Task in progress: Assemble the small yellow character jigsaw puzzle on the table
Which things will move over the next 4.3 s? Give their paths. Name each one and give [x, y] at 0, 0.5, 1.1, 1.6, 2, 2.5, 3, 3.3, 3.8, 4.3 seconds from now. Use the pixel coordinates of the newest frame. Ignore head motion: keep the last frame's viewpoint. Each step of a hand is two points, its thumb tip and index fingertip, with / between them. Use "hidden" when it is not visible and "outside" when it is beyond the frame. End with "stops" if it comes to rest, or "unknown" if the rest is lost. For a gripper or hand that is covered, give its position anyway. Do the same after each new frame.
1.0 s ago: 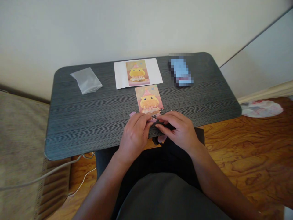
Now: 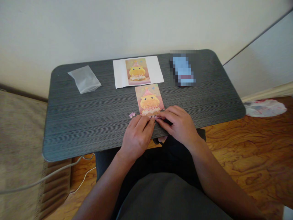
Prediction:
left hand: [153, 127]/[156, 120] [153, 126]/[155, 121] [151, 126]/[156, 121] [152, 126]/[157, 120] [153, 126]/[156, 120] [153, 126]/[155, 119] [150, 124]/[153, 117] [135, 120]/[134, 111] [130, 116]/[134, 115] [130, 116]/[133, 116]
right hand: [158, 120]/[157, 118] [158, 120]/[156, 118] [158, 121]/[154, 117] [160, 122]/[154, 118] [162, 119]/[158, 118] [165, 119]/[162, 119] [177, 118]/[177, 109] [176, 117]/[174, 110] [174, 117]/[173, 113] [172, 117]/[173, 115]

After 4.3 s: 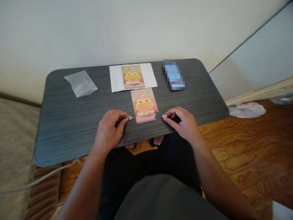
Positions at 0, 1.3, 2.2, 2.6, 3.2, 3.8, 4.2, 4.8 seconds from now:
pale pink knobbed jigsaw piece: [164, 116] [163, 112] [161, 113] [161, 114] [158, 113] stops
right hand: [165, 119]/[166, 116] [163, 114]/[161, 108] [164, 114]/[159, 110] [161, 115]/[162, 112] [159, 114]/[157, 112] stops

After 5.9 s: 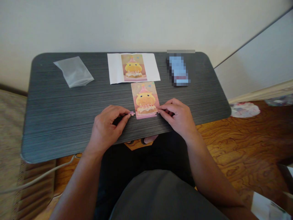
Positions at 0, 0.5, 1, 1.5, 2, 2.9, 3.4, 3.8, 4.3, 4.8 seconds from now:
pink jigsaw corner piece: [132, 113] [132, 113] [144, 119] [154, 125] [158, 126] [158, 114] stops
left hand: [129, 115]/[131, 115] [130, 115]/[131, 114] [141, 122]/[142, 120] [154, 128]/[154, 126] [162, 127]/[161, 125] [153, 126]/[159, 117] [154, 125]/[159, 116] [154, 125]/[159, 115] stops
right hand: [160, 111]/[157, 109] [162, 109]/[162, 109] [157, 124]/[156, 113] [157, 126]/[154, 122] [160, 131]/[159, 125] [162, 116]/[157, 113] [161, 117]/[158, 115] [161, 116]/[158, 115] [160, 115]/[158, 114] [160, 114]/[158, 112]

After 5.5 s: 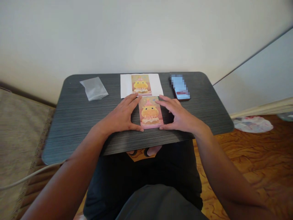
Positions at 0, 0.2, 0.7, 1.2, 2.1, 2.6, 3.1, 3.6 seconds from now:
left hand: [144, 132]/[143, 96] [145, 132]/[145, 98] [144, 130]/[145, 98] [144, 130]/[145, 98] [135, 116]/[134, 100] [143, 133]/[139, 99] [123, 112]/[128, 106] [124, 108]/[130, 105]
right hand: [161, 128]/[156, 102] [163, 130]/[153, 102] [163, 128]/[151, 102] [162, 128]/[151, 102] [170, 107]/[166, 106] [172, 107]/[169, 107] [190, 108]/[187, 105] [188, 104]/[189, 94]

